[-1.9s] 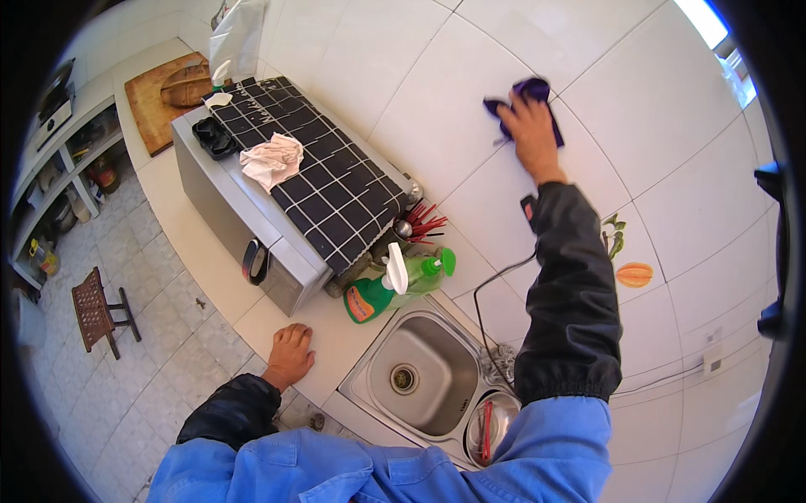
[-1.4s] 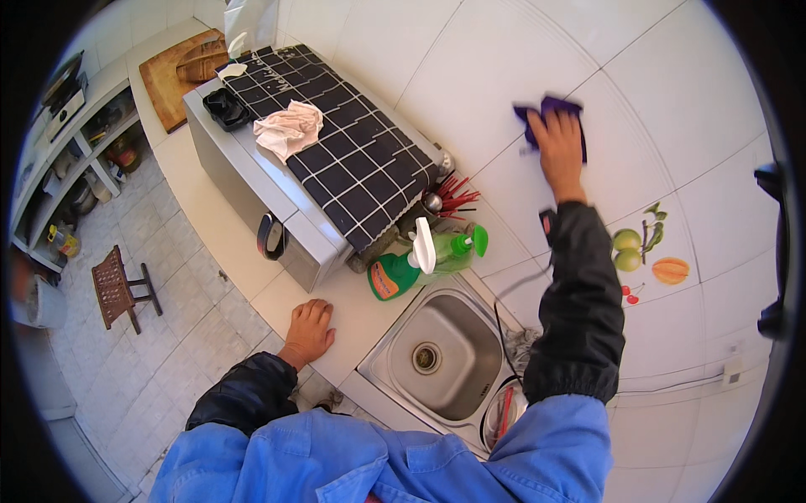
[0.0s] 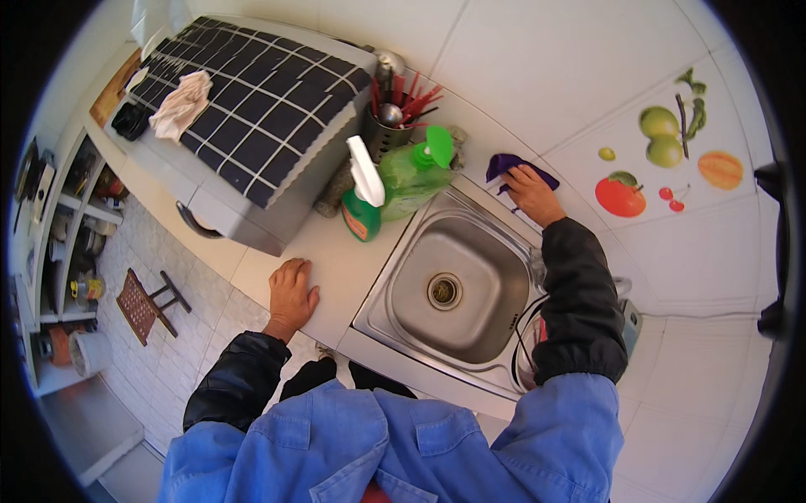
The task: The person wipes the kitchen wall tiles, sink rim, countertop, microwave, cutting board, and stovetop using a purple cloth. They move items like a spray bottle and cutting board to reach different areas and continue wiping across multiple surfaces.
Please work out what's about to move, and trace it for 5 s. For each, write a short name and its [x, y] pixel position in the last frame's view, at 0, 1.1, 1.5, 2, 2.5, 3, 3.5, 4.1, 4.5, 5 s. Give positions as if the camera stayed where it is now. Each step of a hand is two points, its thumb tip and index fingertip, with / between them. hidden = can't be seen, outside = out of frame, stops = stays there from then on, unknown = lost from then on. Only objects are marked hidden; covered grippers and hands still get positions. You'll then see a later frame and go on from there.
purple cloth: [518, 172] [502, 235] [346, 266] [328, 243] [434, 357] [375, 344] [382, 281] [399, 247] [439, 207] [485, 229]
left hand: [314, 290]/[308, 262] [319, 286]/[313, 261] [288, 310]/[285, 287] [260, 359]/[260, 346] [218, 392]/[219, 391] [220, 390]/[225, 387] [208, 366]/[211, 365] [216, 346]/[219, 344] [227, 361]/[229, 359] [228, 356]/[230, 353]
right hand: [513, 194]/[510, 187] [516, 257]/[501, 216] [335, 285]/[322, 262] [312, 267]/[304, 242] [426, 368]/[427, 352] [366, 357]/[359, 342] [373, 295]/[381, 273] [394, 264]/[405, 241] [437, 218]/[444, 200] [491, 231]/[496, 226]

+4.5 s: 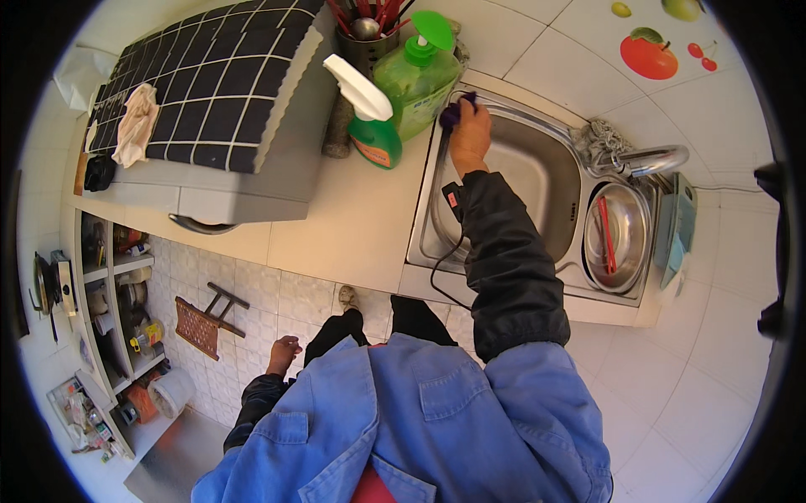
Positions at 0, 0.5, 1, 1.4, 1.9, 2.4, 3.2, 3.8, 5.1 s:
purple cloth: [457, 111] [514, 121] [556, 143] [474, 116] [449, 243] [579, 182] [451, 247] [406, 247] [339, 218]
left hand: [296, 342]/[298, 339] [295, 336]/[296, 333] [292, 331]/[293, 327] [294, 330]/[296, 326] [294, 320]/[296, 316] [287, 320]/[289, 317] [283, 300]/[286, 295] [271, 250]/[274, 232] [267, 233]/[261, 215]
right hand: [459, 122]/[460, 101] [520, 122]/[524, 115] [558, 146]/[568, 150] [473, 122]/[481, 115] [459, 241]/[445, 235] [585, 194]/[580, 180] [449, 266]/[448, 246] [389, 269]/[382, 249] [335, 245]/[321, 228]

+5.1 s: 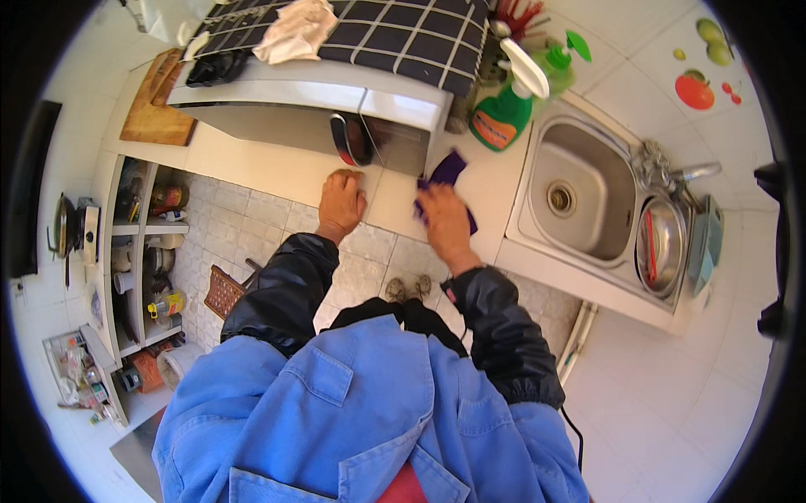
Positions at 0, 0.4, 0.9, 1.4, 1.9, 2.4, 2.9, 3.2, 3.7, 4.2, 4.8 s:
purple cloth: [445, 187] [462, 195] [453, 196] [374, 190] [342, 180] [502, 228] [479, 199] [442, 184] [459, 194] [438, 211] [346, 178]
left hand: [363, 194]/[361, 175] [362, 194]/[360, 174] [369, 195]/[367, 174] [305, 181]/[309, 164] [273, 159]/[270, 144] stops
right hand: [435, 213]/[427, 194] [445, 223]/[442, 199] [443, 223]/[441, 194] [387, 217]/[369, 192] [342, 207]/[331, 180] [478, 248]/[486, 224] [468, 224]/[473, 200] [439, 201]/[439, 174] [457, 227]/[455, 200] [434, 244]/[430, 218] [362, 209]/[343, 184]

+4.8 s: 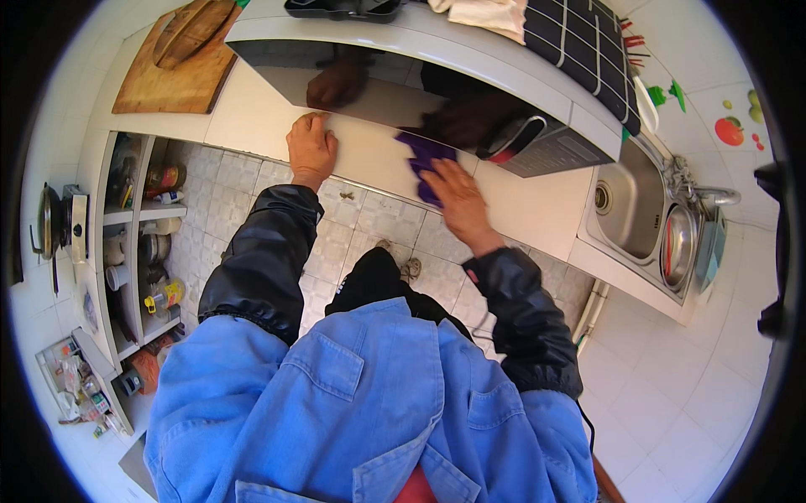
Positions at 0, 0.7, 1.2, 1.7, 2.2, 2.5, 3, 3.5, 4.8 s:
purple cloth: [429, 165] [424, 163] [360, 142] [379, 152] [440, 167] [314, 132] [430, 171] [480, 184] [335, 34]
left hand: [329, 132]/[326, 114] [334, 135]/[329, 116] [333, 139]/[333, 119] [265, 112]/[266, 91] [266, 113]/[265, 92] [263, 112]/[264, 92] [260, 113]/[262, 92] [260, 114]/[262, 93] [221, 112]/[216, 89]
right hand: [444, 199]/[429, 171] [437, 191]/[420, 164] [358, 156]/[347, 131] [370, 166]/[374, 132] [421, 189]/[436, 155] [313, 170]/[305, 141] [418, 173]/[426, 151] [468, 201]/[480, 173] [320, 52]/[327, 31]

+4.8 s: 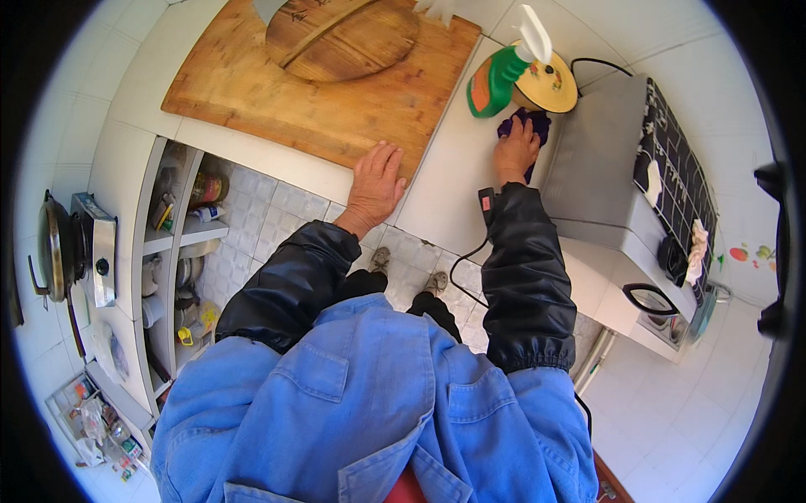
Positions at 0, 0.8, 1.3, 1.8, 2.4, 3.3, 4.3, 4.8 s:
purple cloth: [526, 128] [442, 167] [522, 257] [526, 254] [538, 258] [542, 252] [596, 319] [694, 299]
black plastic tray: [673, 260] [673, 260] [673, 260] [673, 260] [673, 260] [671, 252] [655, 189] [652, 195]
left hand: [401, 181]/[400, 150] [396, 180]/[397, 149] [390, 173]/[393, 144] [390, 167]/[391, 140] [639, 249]/[678, 228] [653, 253]/[678, 225] [644, 202]/[650, 151] [640, 210]/[646, 153]
right hand: [504, 139]/[517, 119] [424, 197]/[421, 172] [510, 283]/[511, 262] [516, 278]/[514, 263] [525, 279]/[526, 263] [525, 265]/[528, 252] [591, 319]/[603, 315] [699, 305]/[709, 280]

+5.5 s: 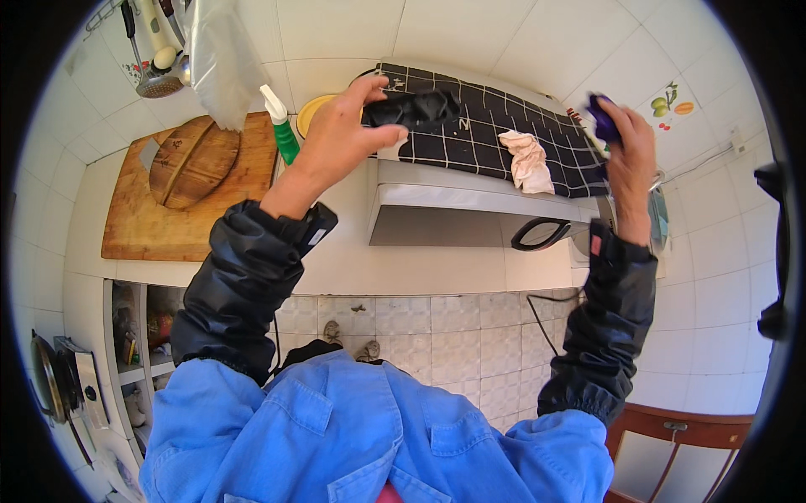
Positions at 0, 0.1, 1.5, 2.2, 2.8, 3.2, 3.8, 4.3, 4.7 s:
purple cloth: [603, 121] [538, 75] [492, 200] [592, 239] [562, 135] [599, 212] [561, 137] [578, 181] [578, 194]
black plastic tray: [412, 109] [409, 83] [415, 93] [418, 102] stops
pale pink rag: [528, 161] [528, 161] [528, 161] [530, 166] [497, 105] stops
left hand: [398, 133]/[382, 82] [401, 106]/[379, 61] [412, 115]/[400, 82] [500, 172]/[524, 132] [498, 153]/[496, 152] [489, 160]/[486, 159] [491, 157]/[489, 156] [487, 165]/[490, 154] [483, 163]/[486, 150]
right hand: [616, 136]/[605, 102] [559, 90]/[537, 59] [519, 221]/[493, 208] [599, 265]/[600, 231] [570, 150]/[561, 129] [604, 218]/[597, 205] [572, 141]/[560, 131] [594, 203]/[581, 183] [590, 213]/[581, 196]

